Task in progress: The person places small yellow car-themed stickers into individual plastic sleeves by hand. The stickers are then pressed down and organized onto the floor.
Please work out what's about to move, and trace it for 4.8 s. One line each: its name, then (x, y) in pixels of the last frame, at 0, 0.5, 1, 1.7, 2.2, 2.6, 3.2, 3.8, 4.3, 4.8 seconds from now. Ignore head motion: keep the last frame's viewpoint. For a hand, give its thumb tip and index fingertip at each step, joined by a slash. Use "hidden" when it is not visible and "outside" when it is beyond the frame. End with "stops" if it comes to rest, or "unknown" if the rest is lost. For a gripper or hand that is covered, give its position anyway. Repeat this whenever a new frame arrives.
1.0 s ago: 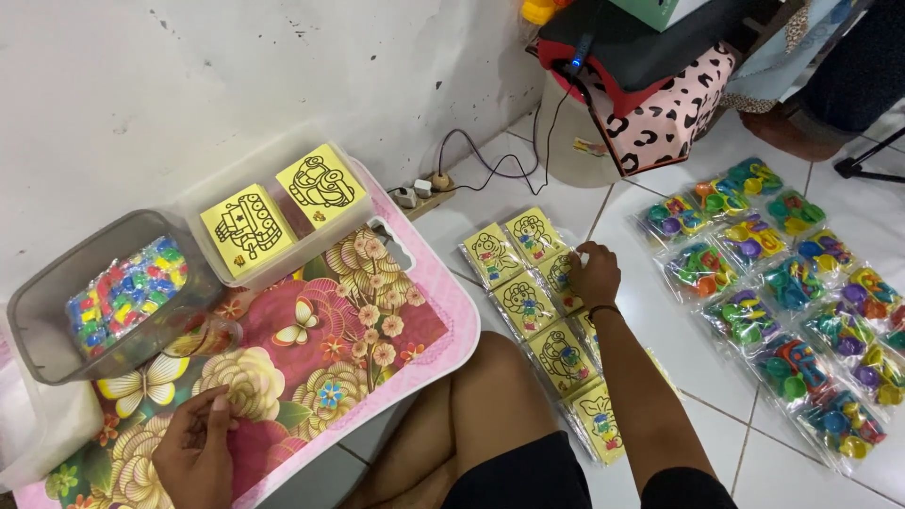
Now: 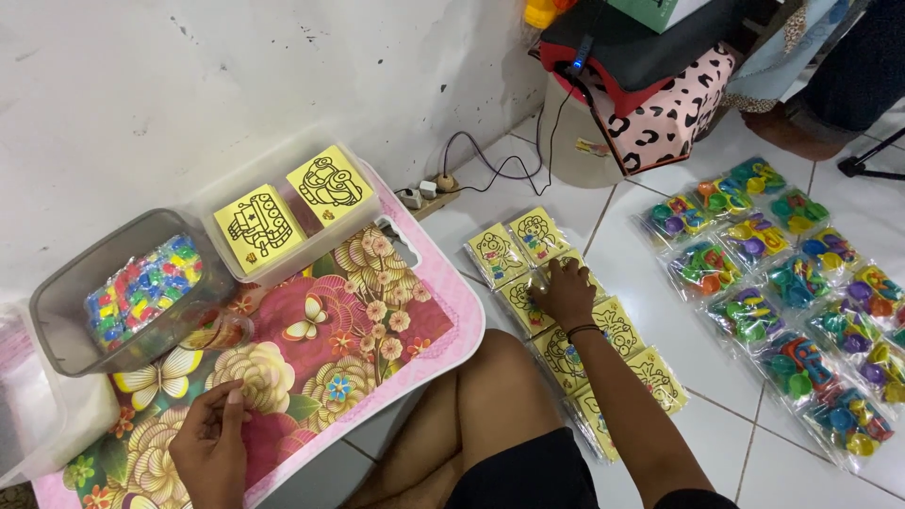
clear plastic sleeve: hidden hidden hidden hidden hidden hidden (24, 371) outside (234, 340) (262, 327)
yellow sticker in plastic sleeve: (571, 280) (573, 280) (553, 293) (506, 325) stops
left hand: (237, 397)/(241, 388) (238, 394)/(242, 384) (241, 393)/(244, 382) (220, 396)/(227, 384) (57, 436)/(38, 419) (49, 394)/(56, 385) (45, 399)/(49, 391) outside (216, 390)/(224, 368) (174, 388)/(140, 361)
right hand: (532, 290)/(553, 266) (528, 296)/(548, 271) (530, 258)/(540, 238) (266, 371)/(290, 364) (265, 363)/(305, 354) (260, 361)/(297, 362) (262, 358)/(298, 362) (246, 354)/(280, 365) (281, 316)/(259, 332) (284, 303)/(279, 307)

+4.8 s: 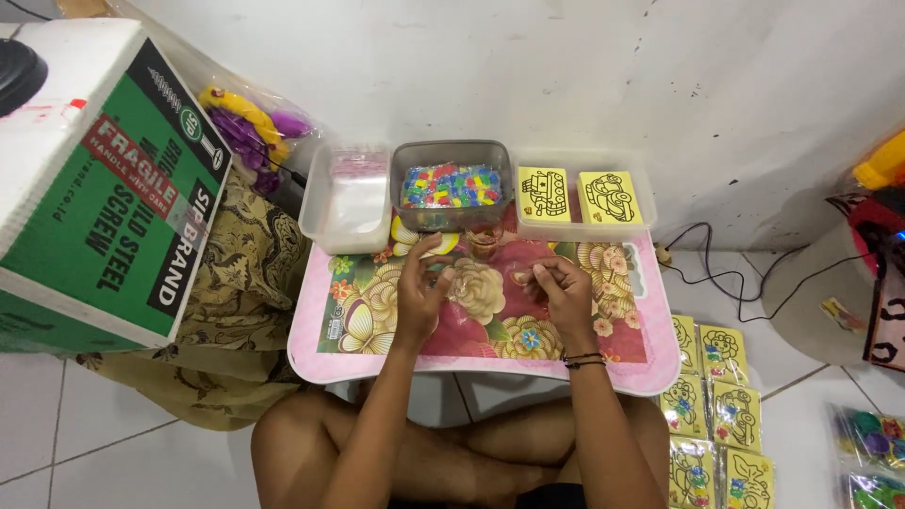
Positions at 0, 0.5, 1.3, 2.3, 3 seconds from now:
clear plastic sleeve: (509, 271) (495, 277) (496, 278) (487, 294) (501, 281)
left hand: (453, 271)/(442, 238) (479, 286)/(473, 290) (462, 274)/(463, 289) (459, 274)/(477, 294) (465, 289)/(464, 265)
right hand: (538, 267)/(530, 267) (534, 269)/(528, 268) (541, 267)/(537, 277) (538, 273)/(511, 280) (551, 264)/(518, 259)

